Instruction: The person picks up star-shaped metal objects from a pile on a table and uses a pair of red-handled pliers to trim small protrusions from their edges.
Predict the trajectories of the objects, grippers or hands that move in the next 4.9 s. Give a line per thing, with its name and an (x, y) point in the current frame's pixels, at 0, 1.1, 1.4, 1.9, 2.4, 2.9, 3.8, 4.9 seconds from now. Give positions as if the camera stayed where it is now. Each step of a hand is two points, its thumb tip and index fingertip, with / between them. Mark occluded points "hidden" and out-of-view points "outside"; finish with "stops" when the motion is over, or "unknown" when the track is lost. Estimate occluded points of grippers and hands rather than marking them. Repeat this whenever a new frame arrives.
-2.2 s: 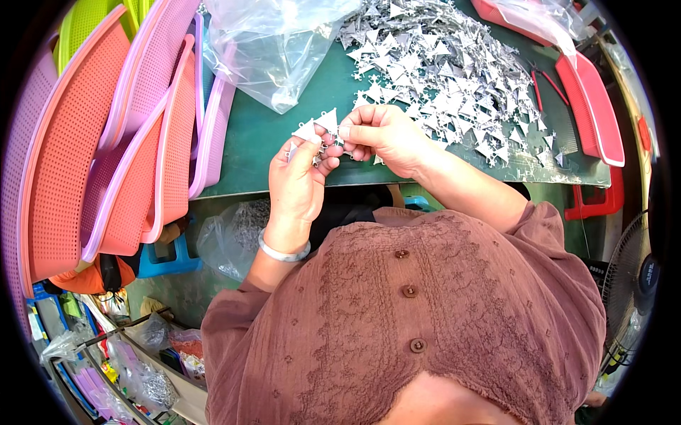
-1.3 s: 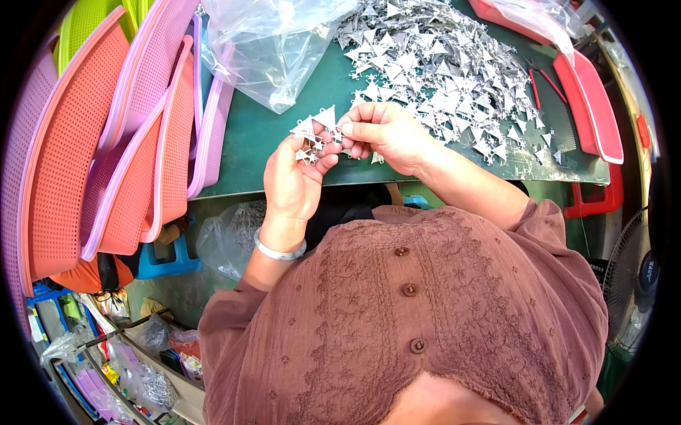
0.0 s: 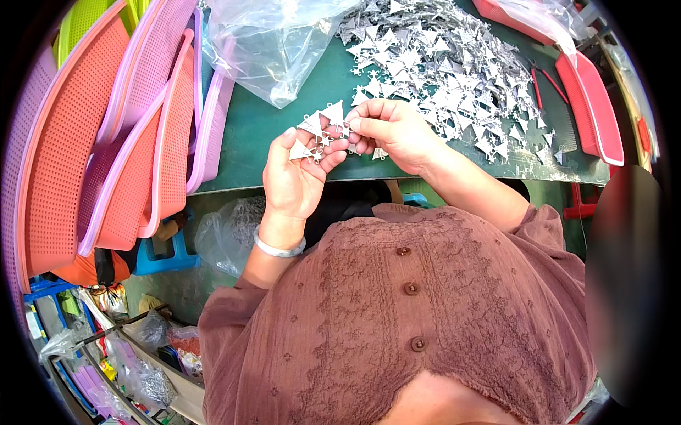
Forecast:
bunch of silver tree-and-star charms: (309, 138) (314, 133) (319, 129) (314, 128) (317, 126) (318, 124) (317, 122) (327, 131)
silver tree-and-star charm: (334, 114) (347, 110) (337, 117) (333, 119) (338, 120) (338, 122) (343, 124) (353, 110)
left hand: (287, 129)/(325, 122) (298, 124)/(325, 117) (320, 123)/(329, 116) (318, 124)/(323, 114) (324, 123)/(329, 115) (327, 124)/(328, 113) (328, 123)/(332, 113) (320, 123)/(327, 112)
right hand: (354, 123)/(349, 126) (359, 116)/(360, 120) (356, 130)/(356, 124) (366, 121)/(357, 109) (363, 126)/(354, 118) (363, 134)/(350, 125) (362, 135)/(355, 128) (373, 123)/(367, 115)

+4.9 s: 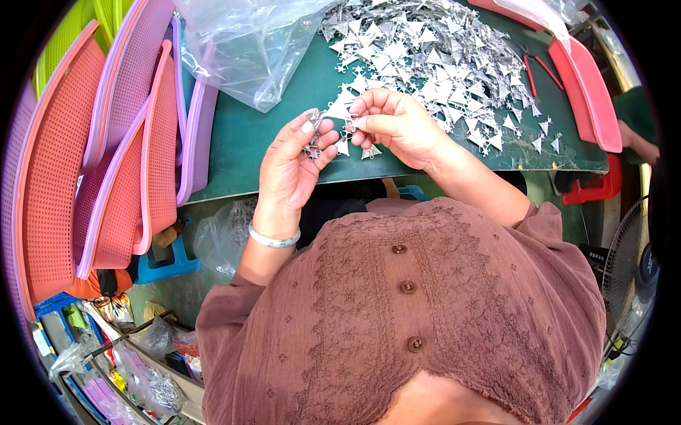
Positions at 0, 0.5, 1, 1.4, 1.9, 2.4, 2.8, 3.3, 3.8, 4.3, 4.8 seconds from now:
bunch of silver tree-and-star charms: (313, 134) (315, 136) (315, 134) (317, 132) (317, 131) (315, 132) (320, 152) (322, 144) (320, 151) (313, 150) (311, 147)
silver tree-and-star charm: (338, 110) (340, 109) (342, 108) (344, 108) (346, 105) (342, 111) (339, 116) (332, 134) hidden hidden hidden
left hand: (305, 126)/(313, 114) (312, 129)/(315, 113) (301, 129)/(310, 113) (297, 127)/(316, 109) (290, 122)/(319, 106) (282, 121)/(317, 106) (310, 132)/(321, 122) (324, 130)/(324, 126) (305, 130)/(322, 124) (300, 132)/(315, 124) (311, 137)/(319, 124)

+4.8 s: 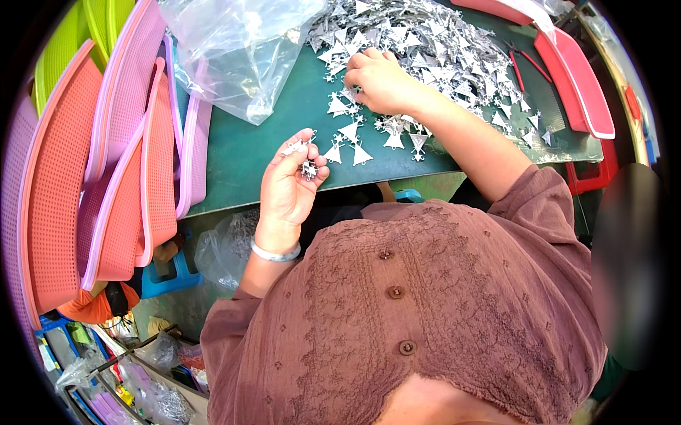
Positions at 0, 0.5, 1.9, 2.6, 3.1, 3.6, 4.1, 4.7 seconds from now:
bunch of silver tree-and-star charms: (303, 157) (302, 158) (306, 147) (305, 145) (284, 141) (231, 169) (255, 175) (247, 180)
silver tree-and-star charm: hidden hidden (319, 119) (320, 117) (300, 112) (274, 154) (274, 154) hidden
silver tree-and-star charm: (333, 153) (333, 153) (333, 153) (333, 153) (333, 153) (333, 153) (302, 150) (269, 147)
left hand: (303, 148)/(310, 134) (304, 148)/(309, 135) (302, 123)/(306, 119) (303, 119)/(307, 115) (286, 114)/(288, 115) (247, 162)/(246, 156) (270, 171)/(268, 171) (255, 163)/(259, 158)
right hand: (361, 96)/(353, 85) (349, 109)/(351, 102) (341, 118)/(332, 129) (340, 124)/(333, 129) (338, 120)/(334, 128) (343, 135)/(338, 138) (312, 169)/(308, 158) (280, 132)/(284, 133)

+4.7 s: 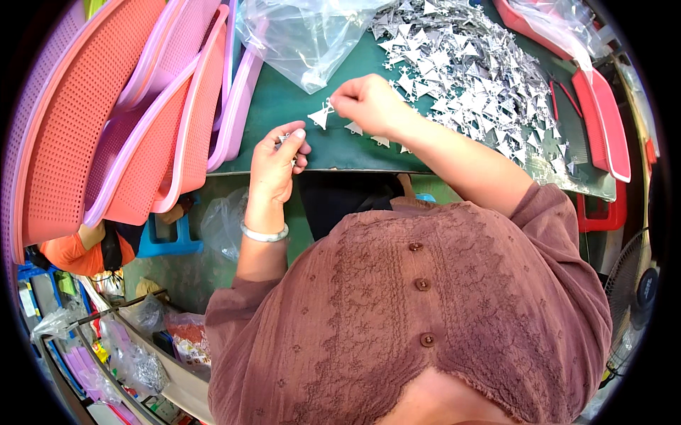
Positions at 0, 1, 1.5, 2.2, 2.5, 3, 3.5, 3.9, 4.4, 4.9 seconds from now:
bunch of silver tree-and-star charms: (287, 147) (394, 149) (392, 141) (393, 139) (388, 141) (381, 143) (327, 166) (209, 234) (205, 230) (221, 223)
silver tree-and-star charm: (319, 117) hidden hidden hidden hidden hidden (356, 124) stops
left hand: (301, 131)/(304, 127) (400, 125)/(406, 127) (396, 117)/(400, 119) (396, 115)/(400, 118) (393, 118)/(397, 119) (386, 121)/(390, 122) (320, 140)/(328, 135) (194, 225)/(199, 219) (191, 222)/(192, 216) (170, 192)/(168, 190)
right hand: (333, 105)/(336, 107) (538, 132)/(532, 135) (574, 164)/(576, 156) (563, 154)/(568, 141) (552, 167)/(559, 148) (570, 151)/(571, 146) (570, 142)/(572, 131) (547, 140)/(551, 132) (550, 133)/(554, 128) (556, 125)/(561, 120)

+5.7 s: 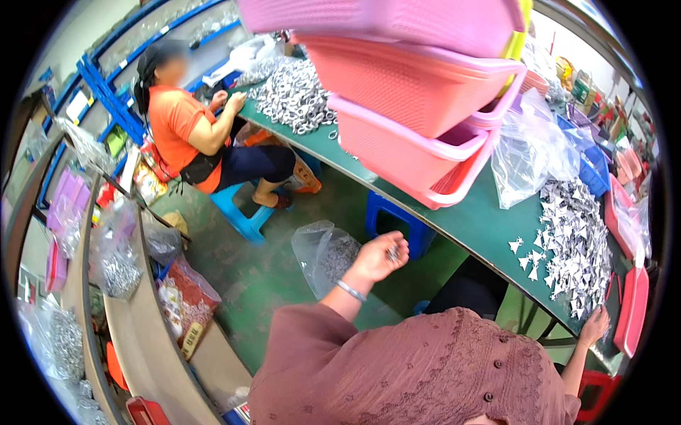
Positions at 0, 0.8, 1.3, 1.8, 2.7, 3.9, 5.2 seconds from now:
bunch of silver tree-and-star charms: (393, 253) (546, 277) (553, 277) (546, 269) (539, 257) (539, 259) (535, 265)
silver tree-and-star charm: hidden hidden (560, 276) (558, 270) (544, 262) (553, 264) (561, 269)
left hand: (395, 239)/(400, 236) (553, 259)/(557, 268) (554, 270)/(562, 264) (548, 258)/(552, 254) (540, 263)/(546, 242) (540, 257)/(546, 246) (534, 241)/(546, 256)
right hand: (599, 309)/(604, 307) (588, 302)/(594, 293) (566, 284)/(565, 274) (564, 269)/(562, 267) (550, 267)/(548, 267) (559, 266)/(557, 268) (565, 262)/(559, 254)

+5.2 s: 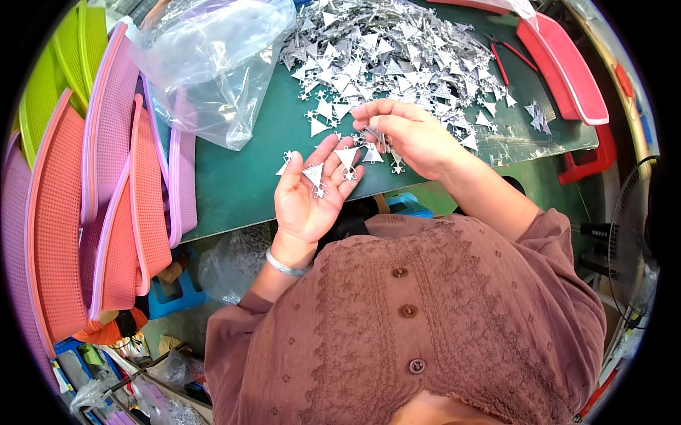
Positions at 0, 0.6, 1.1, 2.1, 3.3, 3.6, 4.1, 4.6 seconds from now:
bunch of silver tree-and-star charms: (328, 170) (322, 175) (313, 177) (336, 176) (324, 168) (323, 165) (321, 151) (320, 150)
silver tree-and-star charm: hidden hidden (341, 91) (353, 147) (342, 136) (341, 137) (352, 114) (361, 113)
left hand: (296, 151)/(339, 139) (295, 158)/(327, 147) (304, 150)/(316, 151) (334, 148)/(344, 148) (321, 138)/(326, 139) (321, 137)/(326, 138) (295, 134)/(329, 117) (278, 132)/(328, 115)
right hand: (370, 124)/(355, 120) (366, 76)/(353, 69) (356, 82)/(352, 85) (357, 126)/(348, 126) (368, 140)/(358, 146) (365, 143)/(356, 147) (372, 126)/(366, 126) (371, 122)/(368, 118)

